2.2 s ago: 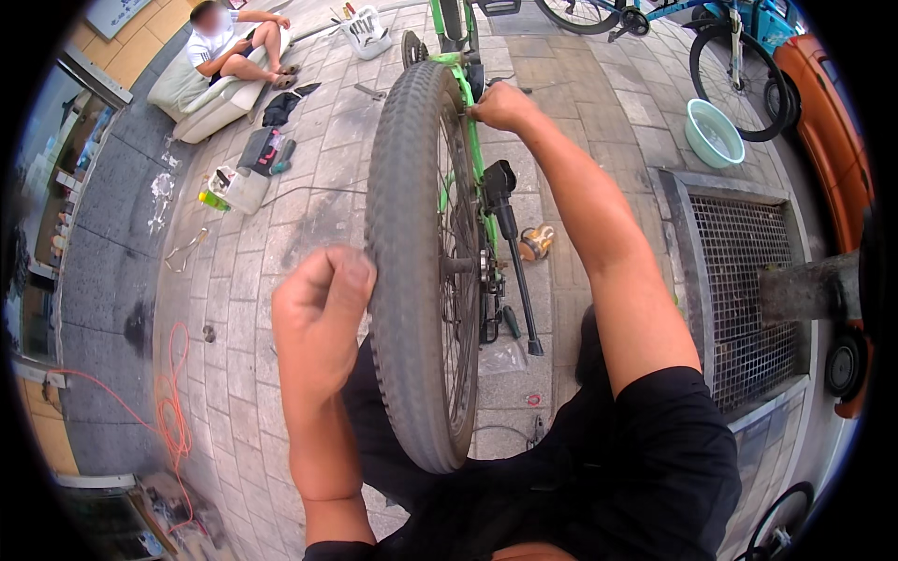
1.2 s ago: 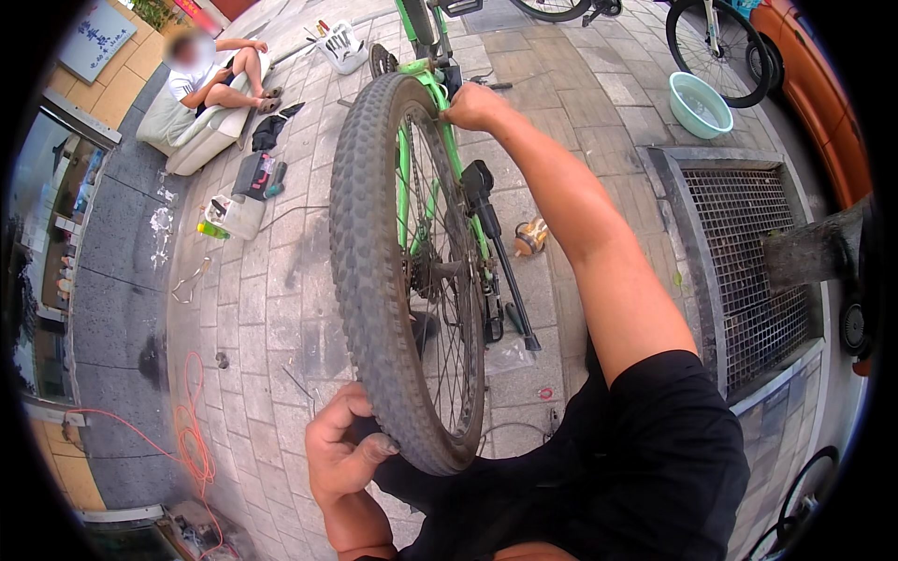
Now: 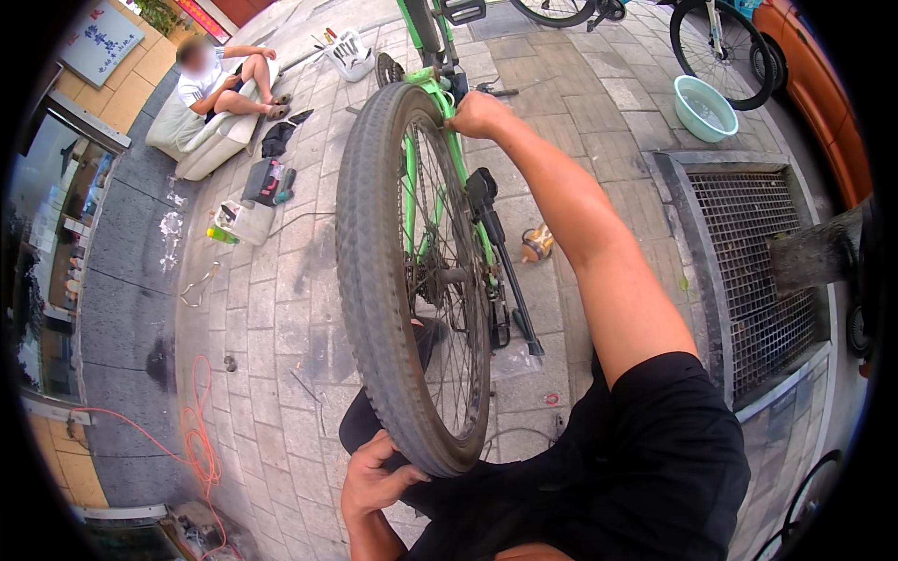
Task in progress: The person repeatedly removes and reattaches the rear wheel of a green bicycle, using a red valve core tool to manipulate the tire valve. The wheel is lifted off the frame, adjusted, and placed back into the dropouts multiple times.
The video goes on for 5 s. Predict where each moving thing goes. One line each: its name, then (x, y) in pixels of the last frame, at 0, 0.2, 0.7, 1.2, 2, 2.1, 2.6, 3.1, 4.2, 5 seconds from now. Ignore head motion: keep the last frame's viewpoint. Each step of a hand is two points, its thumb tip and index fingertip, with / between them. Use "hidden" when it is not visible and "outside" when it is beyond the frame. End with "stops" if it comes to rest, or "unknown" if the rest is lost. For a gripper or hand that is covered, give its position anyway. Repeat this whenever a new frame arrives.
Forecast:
rear bicycle wheel with knobby tire: (414, 278) (414, 277) (415, 275) (412, 275) (413, 276) (413, 275) (412, 276) (424, 282) (374, 347) (370, 339)
small red spoke/valve tool: (551, 398) (551, 398) (551, 398) (551, 398) (551, 398) (551, 398) (551, 398) (551, 398) (551, 398) (518, 407)
silver L-shaped hex key: hidden hidden hidden hidden hidden hidden hidden (537, 195) hidden (579, 379)
left hand: (428, 473)/(420, 450) (435, 477)/(434, 455) (341, 213)/(347, 200) (406, 148)/(405, 150) (409, 154)/(409, 154) (414, 148)/(411, 151) (409, 141)/(404, 143) (395, 245)/(399, 230) (435, 412)/(452, 421) (446, 388)/(469, 397)
right hand: (447, 126)/(462, 120) (448, 128)/(462, 120) (450, 127)/(463, 119) (447, 129)/(459, 118) (448, 128)/(461, 120) (449, 128)/(463, 121) (447, 129)/(459, 121) (529, 199)/(531, 201) (559, 381)/(557, 377) (531, 407)/(532, 403)

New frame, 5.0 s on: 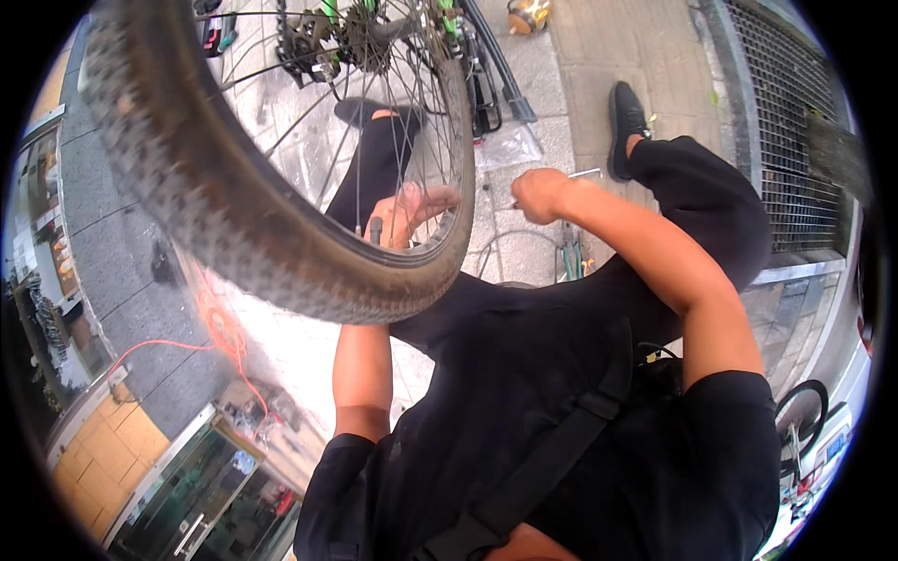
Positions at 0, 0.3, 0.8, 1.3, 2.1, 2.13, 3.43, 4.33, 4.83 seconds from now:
rear bicycle wheel with knobby tire: (302, 140) (330, 106) (314, 117) (305, 145) (367, 123) (375, 118) (410, 98) (414, 38) (440, 10)
small red spoke/valve tool: (515, 205) (499, 190) (464, 177) (461, 209) (459, 189) (459, 187) hidden hidden hidden
left hand: (406, 183)/(445, 193) (396, 159)/(438, 159) (416, 170)/(443, 166) (419, 166)/(445, 165) (439, 158)/(460, 159) (454, 165)/(471, 168) (456, 112)/(471, 120) (474, 115)/(483, 115) (485, 129)/(496, 136)
right hand: (531, 206)/(532, 201) (507, 197)/(514, 196) (472, 181)/(477, 180) (457, 199)/(465, 209) (451, 171)/(460, 192) (455, 176)/(467, 195) (452, 166)/(467, 171) (503, 119)/(507, 124) (482, 114)/(480, 115)

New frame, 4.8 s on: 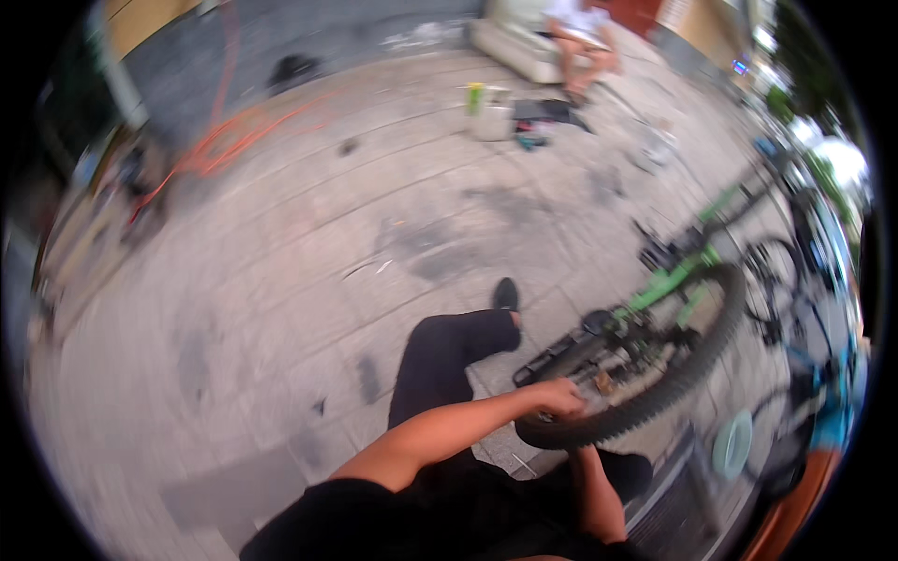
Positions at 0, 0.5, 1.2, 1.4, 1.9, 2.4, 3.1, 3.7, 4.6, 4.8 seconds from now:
rear bicycle wheel with knobby tire: (638, 362) (633, 355) (618, 332) (618, 334) (602, 321) (578, 310) (567, 308) (577, 315) (575, 310) (580, 315)
left hand: (581, 409)/(573, 415) (571, 405)/(566, 407) (554, 396)/(551, 399) (557, 400)/(552, 403) (547, 391)/(550, 396) (555, 397)/(551, 394) (555, 397)/(551, 394) (564, 397)/(558, 396) stops
right hand: (565, 396)/(559, 394) (538, 409)/(532, 410) (530, 399)/(521, 409) (543, 410)/(531, 417) (529, 396)/(530, 394) (533, 404)/(532, 409) (544, 410)/(534, 409) (540, 411)/(531, 417) (532, 402)/(527, 399) (533, 405)/(525, 404)

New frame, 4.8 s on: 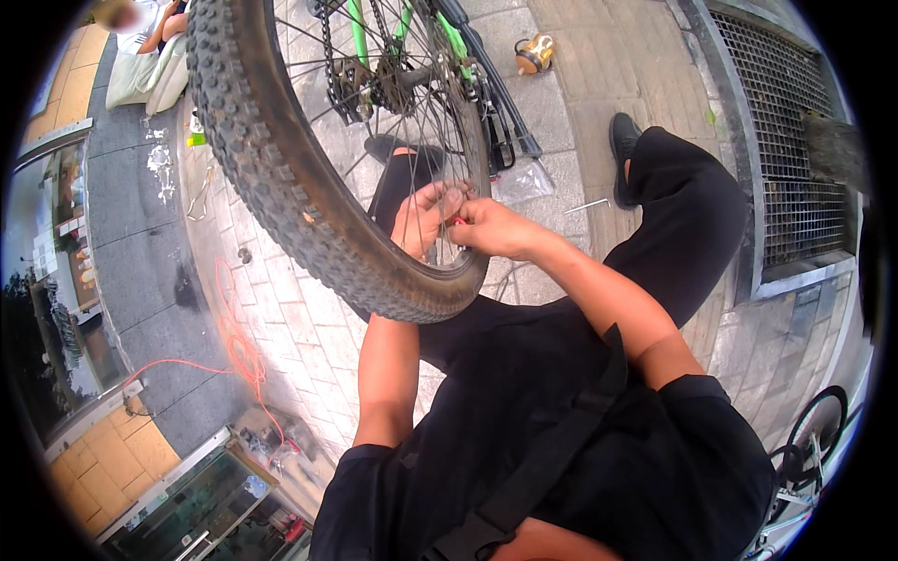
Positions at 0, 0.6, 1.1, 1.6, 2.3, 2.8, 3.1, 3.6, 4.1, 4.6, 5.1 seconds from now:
rear bicycle wheel with knobby tire: (351, 143) (351, 149) (350, 145) (349, 142) (348, 155) (348, 157) (348, 156) (350, 159) (351, 160) (382, 93) (424, 68)
small red spoke/valve tool: (459, 223) (460, 228) (454, 229) (455, 219) (444, 224) (451, 222) (450, 227) (448, 232) (448, 238) hidden hidden
left hand: (455, 189)/(466, 189) (452, 193)/(463, 190) (450, 191)/(462, 189) (455, 190)/(463, 184) (440, 183)/(449, 178) (434, 177)/(441, 178) (441, 180)/(451, 185) (442, 180)/(451, 186) (444, 179)/(452, 182) (450, 192)/(453, 179) (470, 181)/(469, 172)
right hand: (451, 234)/(452, 236) (447, 231)/(463, 230) (445, 229)/(455, 237) (463, 220)/(465, 216) (452, 215)/(444, 226) (452, 218)/(441, 220) (452, 219)/(441, 220) (448, 229)/(435, 227) (449, 218)/(454, 243) (450, 227)/(460, 239) (458, 207)/(480, 225)

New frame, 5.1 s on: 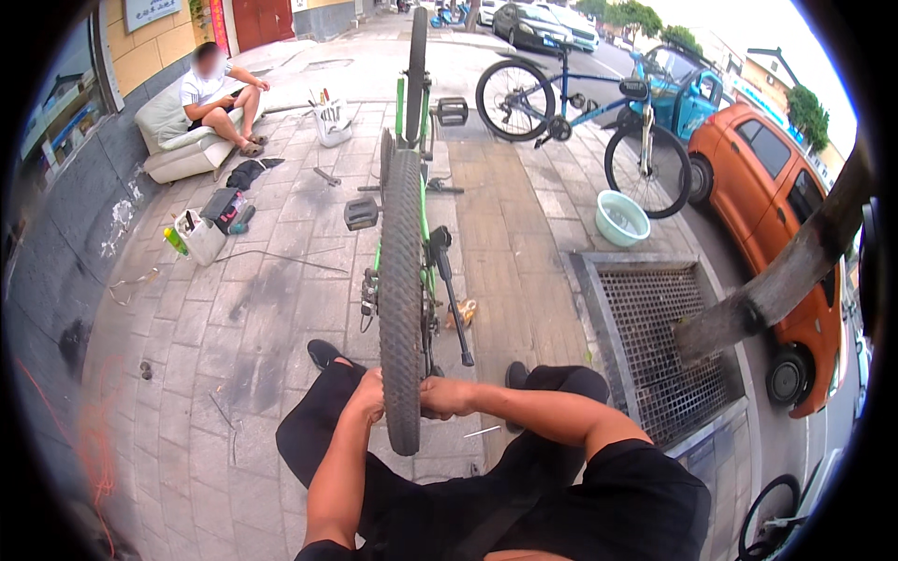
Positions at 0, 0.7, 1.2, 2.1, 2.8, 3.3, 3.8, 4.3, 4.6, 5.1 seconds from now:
rear bicycle wheel with knobby tire: (404, 299) (424, 301) (354, 336) (345, 339) (342, 339) (340, 347) (342, 342) (351, 337) (364, 334) (365, 331)
right hand: (403, 399)/(416, 415) (417, 404)/(421, 408) (395, 408)/(408, 418) (402, 407)/(398, 424) (390, 412)/(399, 425) (392, 414)/(403, 421) (407, 404)/(403, 419) (389, 409)/(398, 419) (398, 411)/(410, 420) (395, 409)/(391, 418)

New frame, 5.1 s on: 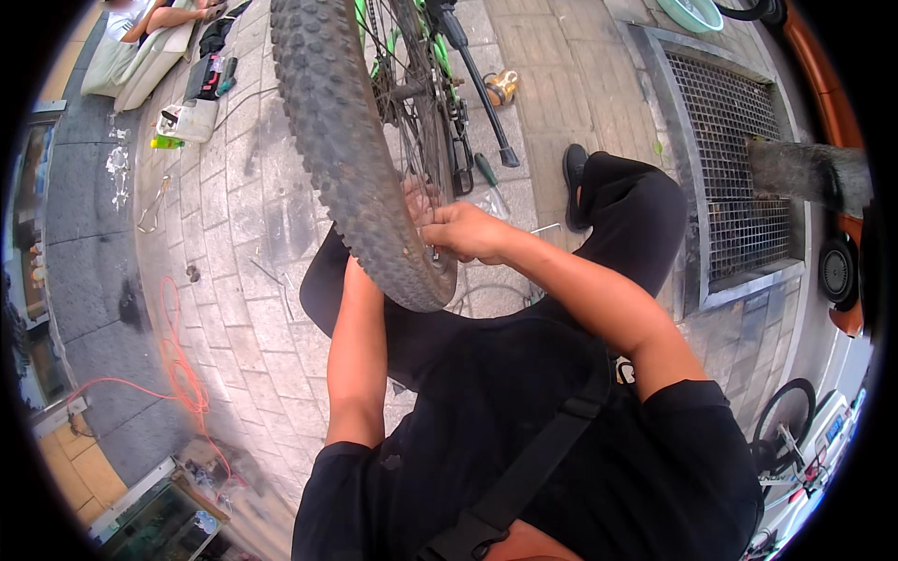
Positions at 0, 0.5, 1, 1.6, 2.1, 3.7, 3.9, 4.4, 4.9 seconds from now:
rear bicycle wheel with knobby tire: (368, 140) (341, 150) (340, 162) (338, 164) (351, 111) (396, 92) stops
small red spoke/valve tool: (432, 250) (428, 229) (440, 211) (437, 223) hidden (432, 232) (432, 231) hidden hidden
left hand: (418, 199)/(421, 181) (420, 201)/(423, 187) (420, 199)/(426, 189) (414, 202)/(423, 190) (410, 218)/(420, 217) (418, 219)/(438, 216) (408, 222)/(431, 214) (431, 229)/(426, 220) (442, 222)/(429, 219)
right hand: (421, 235)/(420, 245) (414, 236)/(424, 243) (454, 200)/(448, 215) (443, 214)/(445, 233) (425, 225)/(431, 225) (431, 236)/(432, 249) (429, 235)/(430, 244) (436, 244)/(434, 253) (433, 235)/(432, 237)

